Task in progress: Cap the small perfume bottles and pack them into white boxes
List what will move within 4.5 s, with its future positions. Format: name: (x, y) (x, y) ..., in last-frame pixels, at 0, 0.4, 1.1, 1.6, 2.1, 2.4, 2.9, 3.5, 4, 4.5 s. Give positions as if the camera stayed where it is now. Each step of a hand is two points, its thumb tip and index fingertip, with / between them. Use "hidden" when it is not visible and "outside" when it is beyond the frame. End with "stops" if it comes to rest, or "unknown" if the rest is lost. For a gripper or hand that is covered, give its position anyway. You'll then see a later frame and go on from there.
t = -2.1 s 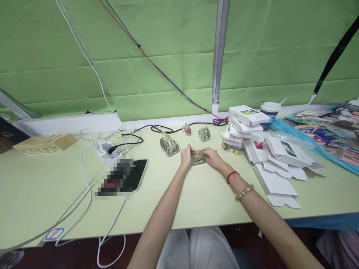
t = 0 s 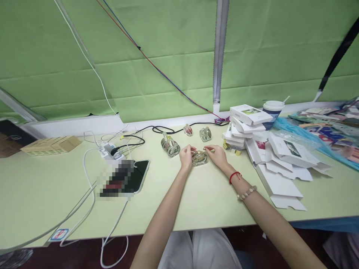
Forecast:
left hand: (191, 146)/(196, 149) (199, 143)/(200, 140) (201, 145)/(201, 143) (192, 142)/(203, 147) (195, 147)/(201, 151) (195, 148)/(201, 151) (194, 148)/(200, 148) (193, 148)/(198, 148) (185, 146)/(189, 144) (191, 148)/(198, 149)
right hand: (207, 149)/(203, 148) (208, 142)/(206, 140) (204, 143)/(202, 143) (204, 144)/(201, 141) (201, 149)/(199, 146) (200, 152)/(199, 149) (199, 152)/(198, 150) (200, 154)/(198, 148) (216, 143)/(214, 142) (221, 150)/(219, 147)

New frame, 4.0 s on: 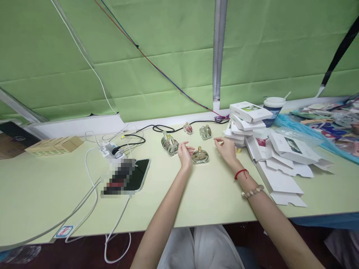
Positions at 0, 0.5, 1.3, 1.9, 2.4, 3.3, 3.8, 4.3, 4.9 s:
amber glass perfume bottle: (200, 156) (200, 156) (200, 156) (202, 156) (201, 157) (195, 154) hidden hidden (165, 145)
gold bottle cap: hidden hidden (219, 146) (209, 138) (200, 147) (196, 147) hidden hidden (163, 138)
left hand: (185, 144)/(188, 143) (191, 147)/(198, 147) (191, 147)/(197, 147) (194, 141)/(202, 147) (193, 145)/(200, 148) (180, 146)/(187, 143) (188, 145)/(184, 138) unknown
right hand: (216, 141)/(214, 141) (221, 148)/(219, 145) (221, 148)/(217, 145) (208, 140)/(209, 136) (199, 150)/(198, 144) (198, 154)/(195, 144) (193, 162)/(188, 157) (193, 161)/(188, 159) (189, 161)/(184, 158)

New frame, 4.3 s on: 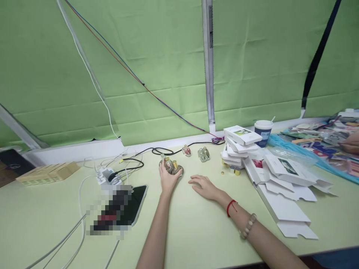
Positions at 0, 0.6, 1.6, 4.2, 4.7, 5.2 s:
red glass perfume bottle: (186, 151) (186, 151) (185, 158) (179, 195) stops
right hand: (193, 187)/(188, 183) (190, 186)/(185, 183) (210, 172)/(210, 167) (174, 183)/(176, 172) (178, 184)/(178, 174) (179, 183)/(177, 172)

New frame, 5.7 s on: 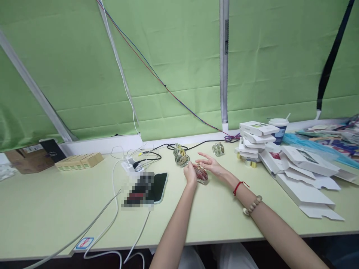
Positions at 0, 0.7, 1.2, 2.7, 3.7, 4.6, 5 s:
red glass perfume bottle: (201, 175) (201, 175) (202, 176) (202, 176) (203, 174) (206, 175) (211, 178)
gold bottle cap: hidden hidden hidden hidden hidden (224, 157) (209, 167)
left hand: (190, 162)/(196, 167) (191, 162)/(196, 166) (191, 162)/(196, 167) (191, 163)/(196, 167) (193, 162)/(197, 167) (198, 163)/(201, 170) (203, 162)/(209, 167)
right hand: (200, 164)/(197, 154) (200, 165)/(196, 156) (200, 167)/(195, 159) (200, 169)/(198, 162) (223, 163)/(227, 157) (223, 159)/(221, 154) (207, 162)/(204, 161)

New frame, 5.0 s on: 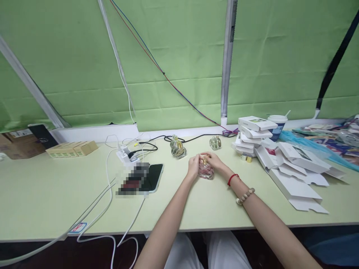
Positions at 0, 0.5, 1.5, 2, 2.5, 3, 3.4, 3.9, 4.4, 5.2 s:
red glass perfume bottle: (206, 170) (202, 169) (202, 171) (193, 162) (183, 154) stops
green glass perfume bottle: (214, 143) (214, 143) (214, 143) (214, 143) (214, 143) (214, 143) (214, 143) (213, 145) (212, 144) (208, 149)
gold bottle cap: (205, 160) (201, 160) (199, 163) (191, 154) (183, 149) (181, 145) stops
left hand: (199, 155)/(205, 160) (193, 154)/(199, 160) (187, 157)/(195, 162) (180, 157)/(186, 156) (188, 153)/(177, 150) (187, 153)/(171, 148) (183, 153)/(168, 148) (204, 158)/(207, 155) (203, 157)/(206, 156) (199, 160)/(201, 157)
right hand: (203, 155)/(200, 154) (201, 146)/(195, 145) (196, 154)/(192, 163) (193, 167)/(194, 155) (192, 166)/(191, 154) (187, 162)/(186, 159) (201, 153)/(204, 142) (206, 154)/(209, 148) (205, 154)/(208, 147) (207, 162)/(205, 153)

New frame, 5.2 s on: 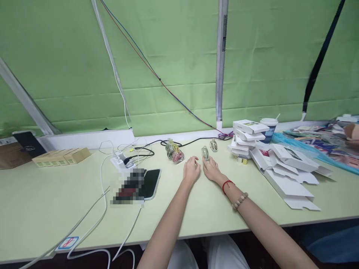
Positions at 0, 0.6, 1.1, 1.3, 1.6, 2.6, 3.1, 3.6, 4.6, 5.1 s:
green glass perfume bottle: (205, 153) (199, 156) (199, 158) (199, 158) (200, 157) (201, 158) (201, 158) (201, 158) (204, 161) (204, 161)
left hand: (196, 164)/(199, 161) (197, 165)/(194, 156) (198, 165)/(194, 153) (198, 165)/(196, 153) (198, 164)/(197, 152) (198, 163)/(197, 154) (198, 161)/(197, 157) (198, 160)/(198, 154) (201, 164)/(202, 155) (200, 164)/(202, 156)
right hand: (204, 166)/(203, 157) (201, 161)/(203, 165) (209, 162)/(206, 156) (212, 162)/(218, 156) (217, 161)/(225, 157) (218, 161)/(230, 153) (209, 162)/(210, 156) (209, 162)/(207, 161) (208, 149)/(208, 149) (202, 154)/(202, 152)

